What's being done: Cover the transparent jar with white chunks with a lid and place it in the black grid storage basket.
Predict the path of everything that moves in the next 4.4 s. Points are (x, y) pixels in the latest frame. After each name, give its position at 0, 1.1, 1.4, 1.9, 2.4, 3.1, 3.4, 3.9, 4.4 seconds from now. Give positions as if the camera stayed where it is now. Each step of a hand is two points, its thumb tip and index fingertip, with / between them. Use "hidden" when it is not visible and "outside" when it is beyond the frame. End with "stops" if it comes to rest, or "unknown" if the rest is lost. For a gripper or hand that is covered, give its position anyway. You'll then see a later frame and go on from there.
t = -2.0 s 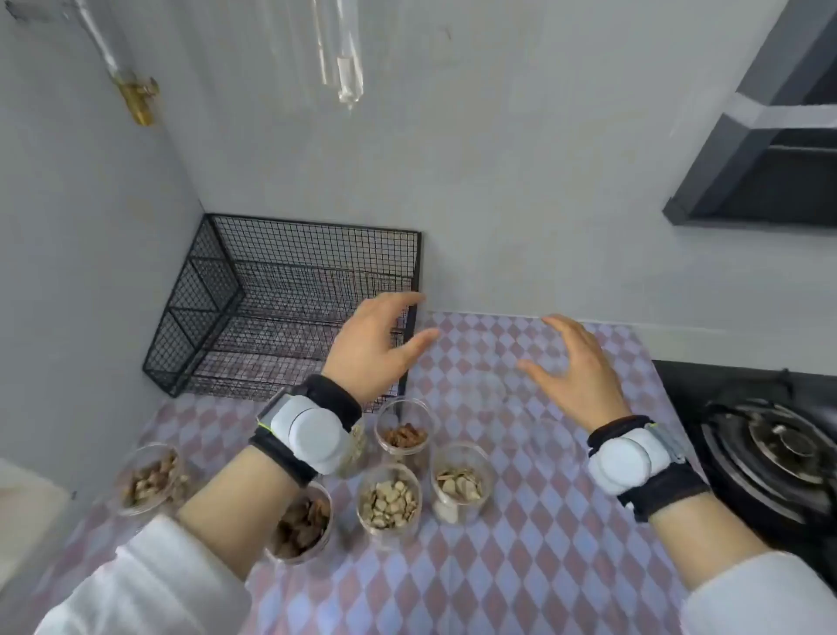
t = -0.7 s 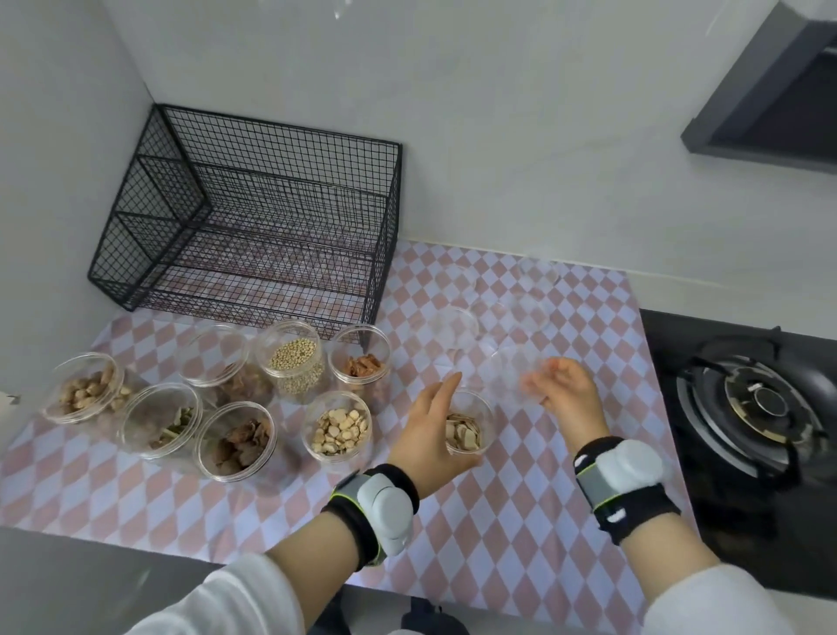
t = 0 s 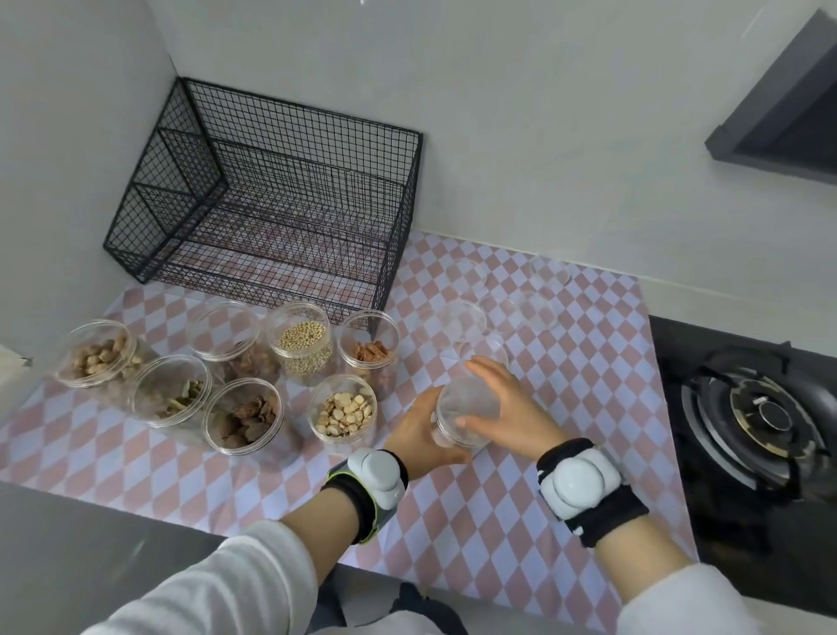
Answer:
transparent jar with white chunks: (462, 420) (460, 421) (463, 421) (460, 418) (467, 398) (352, 246) (348, 270) stops
clear round plastic lid: (469, 405) (465, 409) (467, 410) (463, 407) (470, 387) (354, 215) (348, 248) (352, 254) (346, 255)
left hand: (472, 455)/(454, 385) (471, 454)/(460, 390) (474, 455)/(462, 391) (478, 457)/(461, 392) (476, 441)/(455, 363) (366, 261)/(332, 192) (351, 286)/(330, 235) (362, 279)/(330, 223) (402, 352)/(375, 300)
right hand: (453, 415)/(460, 358) (451, 398)/(470, 356) (461, 387)/(476, 355) (442, 432)/(465, 374) (439, 417)/(471, 364) (422, 304)/(440, 260) (440, 316)/(453, 283) (464, 336)/(473, 314) (461, 355)/(464, 337)

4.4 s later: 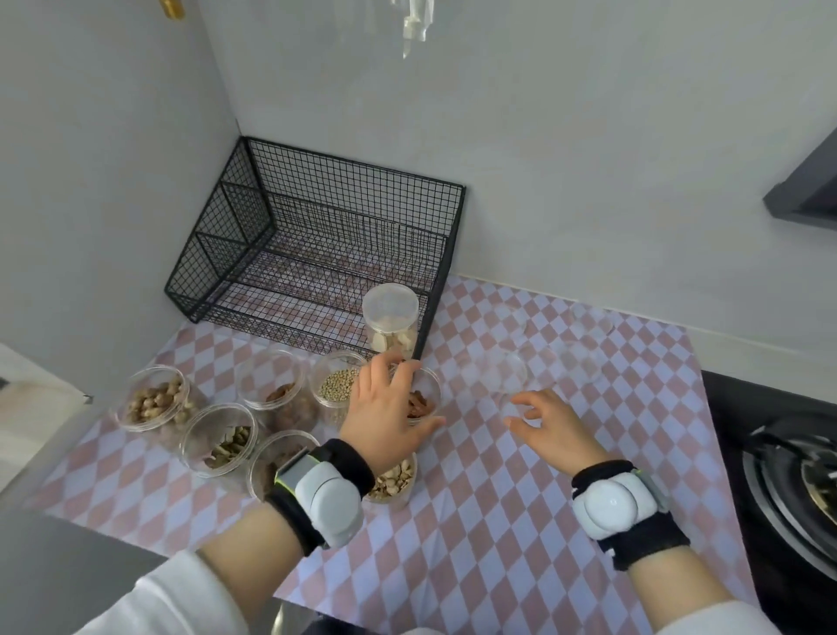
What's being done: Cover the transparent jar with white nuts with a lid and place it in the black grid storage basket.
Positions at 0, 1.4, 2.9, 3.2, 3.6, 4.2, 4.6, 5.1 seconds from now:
transparent jar with white nuts: (392, 481) (474, 455) (493, 455) (491, 453) (489, 456) (493, 457) (492, 451) (503, 410)
clear round plastic lid: hidden (539, 452) (497, 447) (493, 445) (492, 448) (494, 449) (492, 444) (504, 400)
left hand: (445, 412)/(419, 357) (498, 488)/(463, 403) (509, 495)/(488, 422) (510, 485)/(491, 430) (508, 479)/(492, 436) (510, 483)/(500, 434) (512, 480)/(500, 441) (528, 467)/(512, 397)
right hand: (505, 415)/(506, 394) (537, 468)/(535, 472) (505, 425)/(500, 410) (474, 483)/(485, 401) (461, 437)/(517, 422) (487, 416)/(511, 398) (464, 467)/(493, 413) (470, 432)/(501, 360)

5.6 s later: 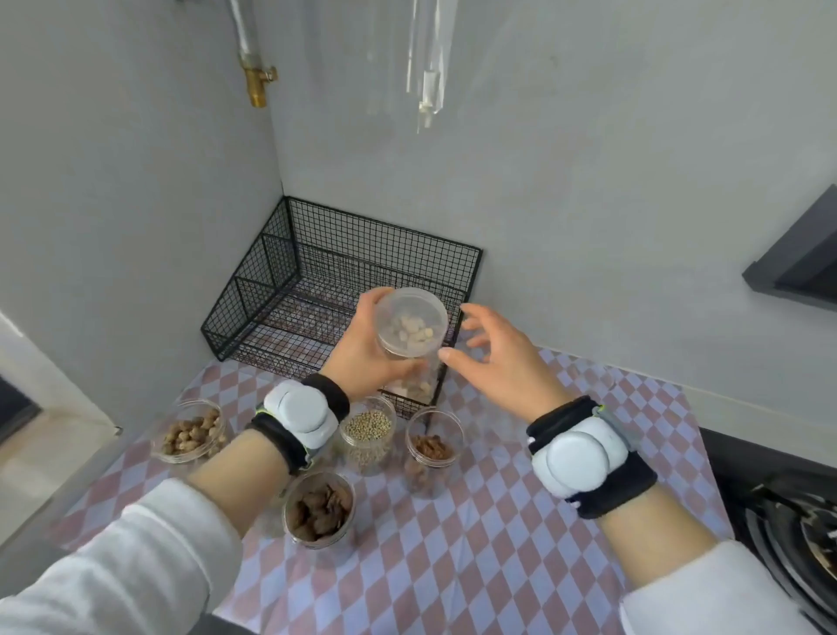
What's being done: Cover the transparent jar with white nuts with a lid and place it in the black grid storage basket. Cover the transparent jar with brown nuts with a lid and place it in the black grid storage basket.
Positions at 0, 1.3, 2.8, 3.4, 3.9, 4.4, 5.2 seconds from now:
transparent jar with white nuts: (409, 335) (365, 354) stops
transparent jar with brown nuts: (432, 449) (432, 449) (479, 459) stops
clear round plastic lid: (411, 321) (361, 335) stops
clear round plastic lid: hidden hidden (532, 426) (486, 446) (484, 448) (481, 448) (478, 443)
left hand: (425, 366)/(393, 293) (407, 351)/(398, 313) (496, 483)/(471, 420) (489, 490)/(468, 419) (491, 490)/(470, 424) stops
right hand: (436, 346)/(457, 298) (488, 427)/(493, 403) (537, 428)/(542, 426) (485, 425)/(491, 413) (476, 431)/(479, 417) (486, 422)/(486, 401) (456, 457)/(497, 426)

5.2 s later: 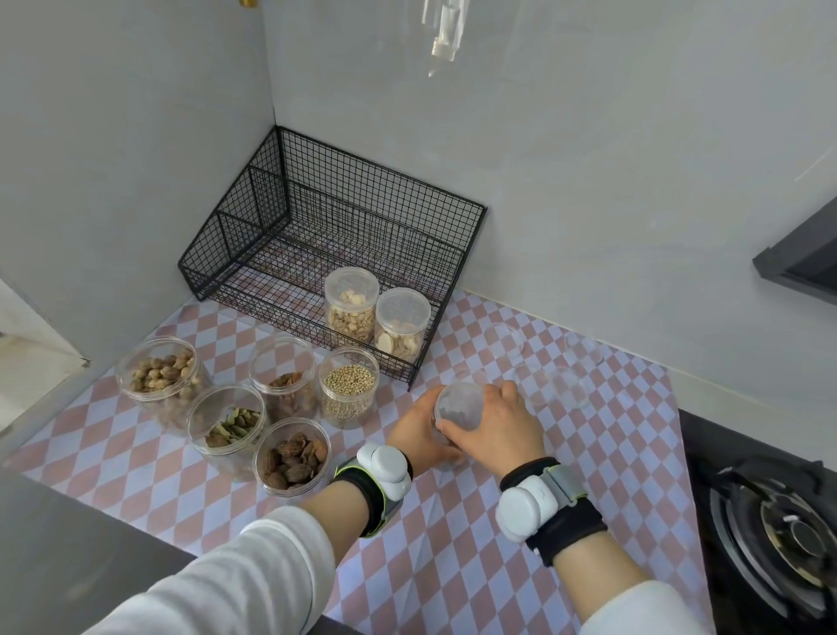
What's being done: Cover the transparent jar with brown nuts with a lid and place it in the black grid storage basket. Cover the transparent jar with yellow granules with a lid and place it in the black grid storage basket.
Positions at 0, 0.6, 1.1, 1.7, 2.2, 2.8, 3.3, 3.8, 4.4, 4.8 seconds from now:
transparent jar with brown nuts: (458, 419) (456, 401) (441, 237) (441, 253) (426, 281) stops
transparent jar with yellow granules: (349, 385) (349, 385) (349, 385) (349, 385) (349, 385) (358, 381) (408, 413) (459, 431) stops
clear round plastic lid: (462, 407) (462, 386) (441, 203) (442, 233) (428, 267) stops
clear round plastic lid: hidden hidden (473, 391) (473, 391) (473, 391) (473, 391) (492, 423) (511, 401) (461, 424) (460, 424)
left hand: (467, 454)/(457, 390) (463, 430)/(449, 350) (454, 259)/(415, 173) (448, 270)/(426, 208) (429, 275)/(402, 244) (383, 385)/(347, 327) (416, 439)/(407, 372) (474, 458)/(453, 385) (473, 465)/(444, 397) (470, 464)/(448, 399)
right hand: (438, 419)/(482, 392) (463, 367)/(489, 365) (521, 276)/(508, 303) (538, 307)/(523, 330) (525, 327)/(512, 346) (476, 414)/(477, 398) (506, 441)/(500, 445) (524, 402)/(518, 399) (468, 411)/(467, 393) (467, 413)/(463, 396)

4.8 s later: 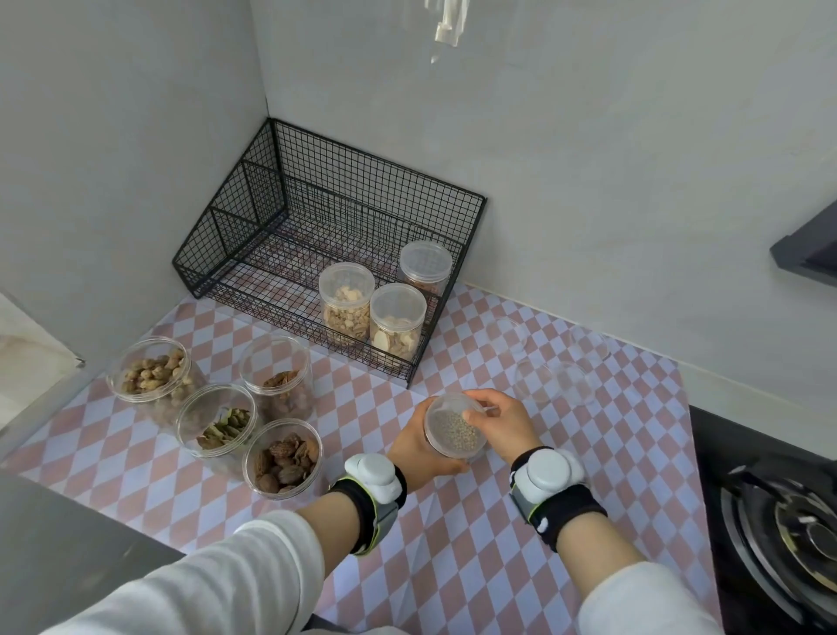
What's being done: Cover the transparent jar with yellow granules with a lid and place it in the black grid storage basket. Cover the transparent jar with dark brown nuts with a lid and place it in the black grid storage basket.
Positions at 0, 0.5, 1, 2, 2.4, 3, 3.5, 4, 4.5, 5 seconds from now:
transparent jar with yellow granules: (454, 431) (450, 430) (451, 433) (435, 403) (341, 311) (286, 258) (292, 281) stops
transparent jar with dark brown nuts: (285, 463) (285, 463) (285, 463) (285, 463) (285, 463) (285, 463) (285, 463) (285, 463) (290, 472) (378, 441)
clear round plastic lid: (456, 424) (452, 422) (453, 426) (436, 395) (337, 292) (285, 236) (290, 264) stops
left hand: (468, 465)/(446, 398) (462, 464)/(440, 398) (473, 461)/(443, 397) (456, 440)/(422, 372) (364, 335)/(318, 272) (309, 275)/(278, 227) (297, 300)/(260, 252) (320, 334)/(324, 317) (313, 425)/(333, 431) (372, 395)/(386, 393)
right hand: (465, 412)/(461, 394) (435, 437)/(451, 378) (437, 411)/(476, 395) (423, 389)/(449, 357) (408, 316)/(414, 312) (426, 312)/(430, 310) (443, 331)/(444, 326) (453, 358)/(452, 354) (472, 396)/(468, 390) (515, 411)/(512, 410)

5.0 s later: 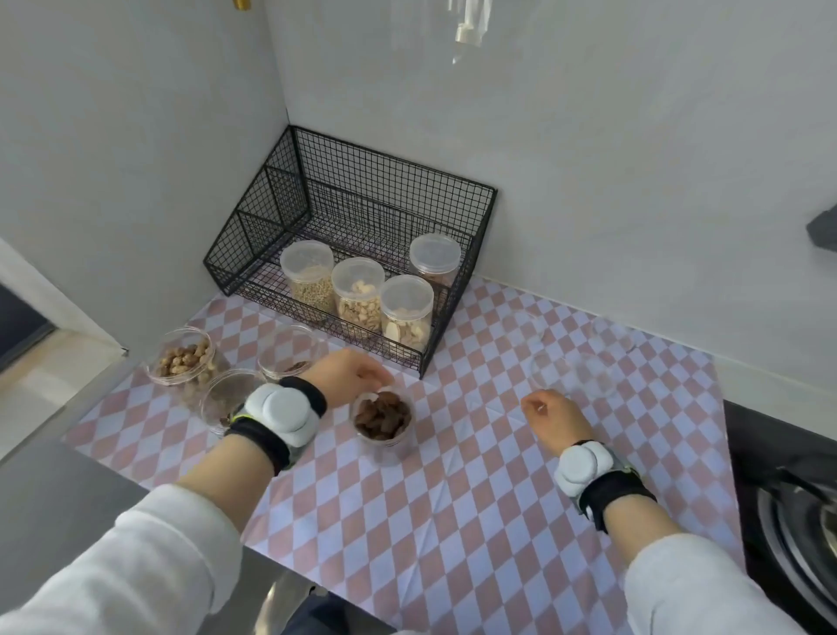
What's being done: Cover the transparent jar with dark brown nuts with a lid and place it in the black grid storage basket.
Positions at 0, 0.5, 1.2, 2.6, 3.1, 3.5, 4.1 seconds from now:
transparent jar with dark brown nuts: (383, 424) (422, 393) (418, 391) (419, 393) (416, 393) (415, 390) (415, 385)
clear round plastic lid: hidden (554, 398) (451, 368) (421, 382) (415, 381) (414, 379) (412, 374)
left hand: (378, 380)/(392, 379) (415, 364)/(417, 354) (429, 424)/(415, 359) (429, 421)/(416, 358) stops
right hand: (525, 401)/(523, 400) (541, 412)/(546, 398) (467, 357)/(462, 355) (430, 364)/(454, 366) (393, 390)/(420, 338) (390, 398)/(431, 341) (385, 395)/(427, 350)

